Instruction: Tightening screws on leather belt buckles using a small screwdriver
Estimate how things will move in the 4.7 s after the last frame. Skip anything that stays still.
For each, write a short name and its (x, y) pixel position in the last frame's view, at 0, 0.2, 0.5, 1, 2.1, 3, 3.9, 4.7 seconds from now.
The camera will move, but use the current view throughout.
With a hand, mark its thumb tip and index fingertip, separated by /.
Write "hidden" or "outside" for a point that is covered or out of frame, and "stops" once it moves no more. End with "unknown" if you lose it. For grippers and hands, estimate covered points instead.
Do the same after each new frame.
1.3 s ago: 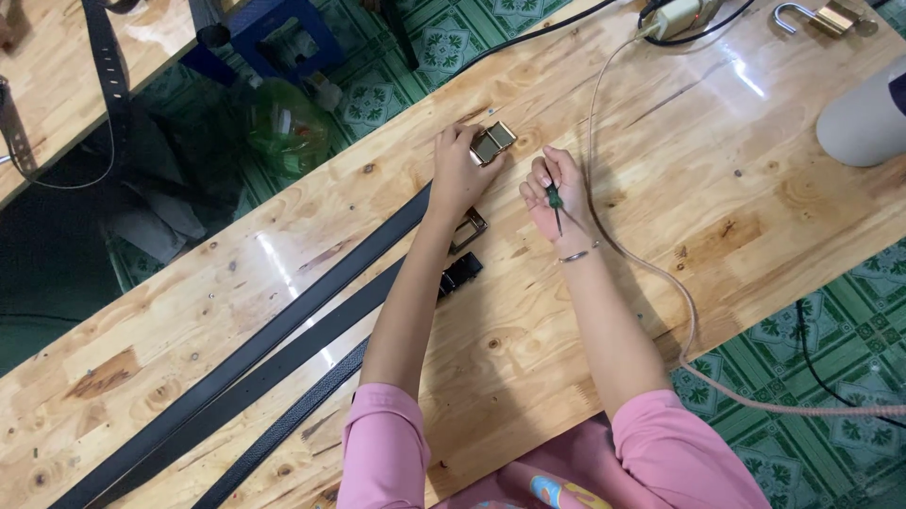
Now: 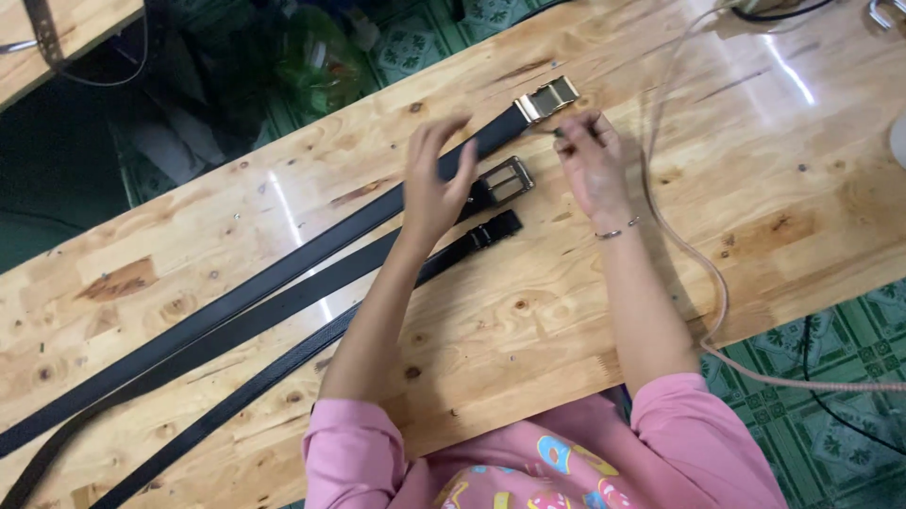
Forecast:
small green-handled screwdriver: (569, 133) (539, 143) (502, 171) (493, 173) (482, 187) (494, 184) (510, 190) (538, 173)
textured belt with black buckle: (297, 356) (297, 356) (297, 356) (297, 356) (297, 356) (297, 356) (306, 351) (316, 345)
left hand: (472, 143)/(469, 112) (426, 199)/(421, 183) (438, 207)/(432, 200) (445, 210)/(441, 197) (447, 211)/(445, 199) (448, 212)/(445, 199) (477, 241)/(463, 217) (474, 234)/(466, 223)
right hand: (563, 119)/(576, 127) (523, 145)/(536, 121) (502, 162)/(501, 161) (494, 167)/(493, 165) (461, 178)/(492, 187) (469, 167)/(504, 189) (508, 160)/(515, 186) (551, 138)/(550, 164)

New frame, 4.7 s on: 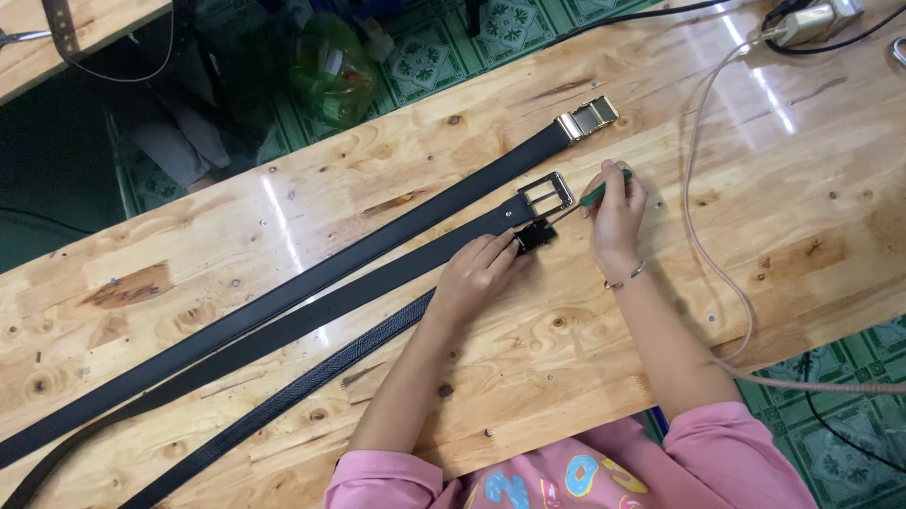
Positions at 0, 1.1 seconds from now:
small green-handled screwdriver: (590, 197) (561, 199)
right hand: (606, 163)/(604, 189) (549, 175)/(562, 174)

